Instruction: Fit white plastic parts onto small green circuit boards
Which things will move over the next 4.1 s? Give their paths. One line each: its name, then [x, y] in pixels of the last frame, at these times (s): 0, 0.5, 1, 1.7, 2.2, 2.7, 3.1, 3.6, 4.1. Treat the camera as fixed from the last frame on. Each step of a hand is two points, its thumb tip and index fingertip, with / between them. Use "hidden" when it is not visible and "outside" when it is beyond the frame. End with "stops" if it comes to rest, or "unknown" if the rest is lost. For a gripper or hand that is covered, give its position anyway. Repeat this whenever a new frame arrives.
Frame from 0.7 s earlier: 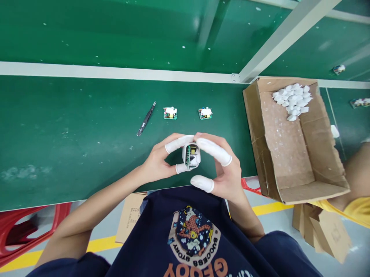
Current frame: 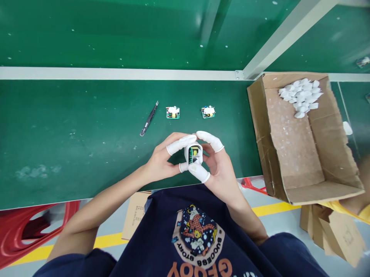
white plastic charger shell: [193, 153] [194, 152] [182, 143] [190, 154] [193, 156] [194, 151] [186, 149] hidden hidden
small green circuit board: [194, 155] [194, 152] [182, 141] [198, 155] [201, 158] [228, 149] [204, 151] [189, 151] [188, 151]
left hand: [195, 169]/[198, 141] [195, 168]/[199, 140] [190, 153]/[178, 131] [196, 165]/[202, 142] [198, 169]/[205, 145] [194, 160]/[198, 139] [197, 162]/[199, 136] [191, 167]/[194, 141] [191, 166]/[195, 144]
right hand: [188, 168]/[198, 136] [187, 161]/[195, 135] [214, 149]/[211, 138] [200, 163]/[194, 148] [203, 167]/[199, 155] [232, 157]/[238, 147] [204, 158]/[208, 146] [189, 170]/[197, 141] [190, 165]/[194, 152]

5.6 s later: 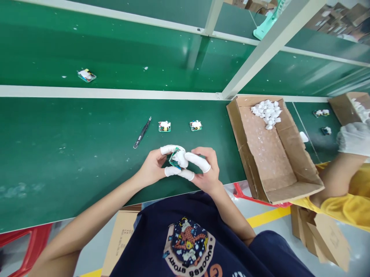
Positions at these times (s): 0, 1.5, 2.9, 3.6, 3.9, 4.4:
left hand: [182, 171]/[182, 152] [183, 167]/[184, 152] [184, 165]/[183, 152] [185, 165]/[183, 152] [182, 163]/[178, 156] [180, 163]/[182, 160]
right hand: [181, 171]/[187, 156] [182, 167]/[178, 152] [182, 159]/[183, 146] [190, 158]/[185, 151] [184, 170]/[183, 156] [185, 168]/[182, 157]

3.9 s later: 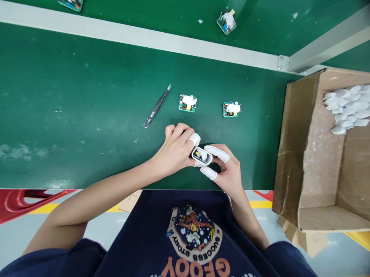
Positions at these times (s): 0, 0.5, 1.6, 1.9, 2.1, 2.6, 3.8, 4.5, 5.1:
white plastic charger shell: [202, 156] [202, 165] hidden hidden hidden hidden hidden hidden hidden
small green circuit board: [187, 103] [187, 103] [187, 103] [187, 103] [187, 103] [187, 103] [187, 103] [202, 148] [202, 163]
left hand: [199, 154]/[196, 146] [199, 156]/[201, 153] [162, 113]/[148, 99] [162, 104]/[152, 91] unknown
right hand: [202, 168]/[205, 150] [203, 164]/[204, 153] [222, 158]/[221, 146] [220, 152]/[220, 139] [210, 151]/[215, 127] [210, 152]/[215, 136] [212, 170]/[209, 162] [310, 187]/[296, 171] [332, 120]/[331, 121]

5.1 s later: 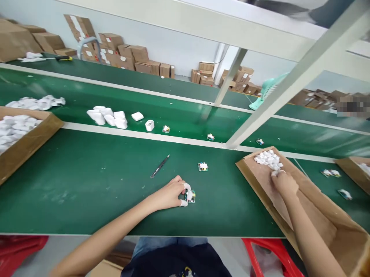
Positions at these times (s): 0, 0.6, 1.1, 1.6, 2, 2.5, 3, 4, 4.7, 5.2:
small white plastic piece: hidden hidden [213, 202] [196, 198] stops
left hand: [185, 203]/[185, 198] [185, 206]/[189, 197] [189, 203]/[191, 195] [193, 203]/[192, 196] [193, 203]/[192, 197] [191, 200]/[193, 195] stops
right hand: [274, 172]/[277, 174] [261, 160]/[266, 161] [213, 207]/[211, 197] [200, 201]/[197, 197] [197, 199]/[200, 192] [197, 200]/[200, 200] [196, 196]/[198, 196] [196, 199]/[198, 196] [196, 202]/[198, 196] [197, 202]/[196, 195]

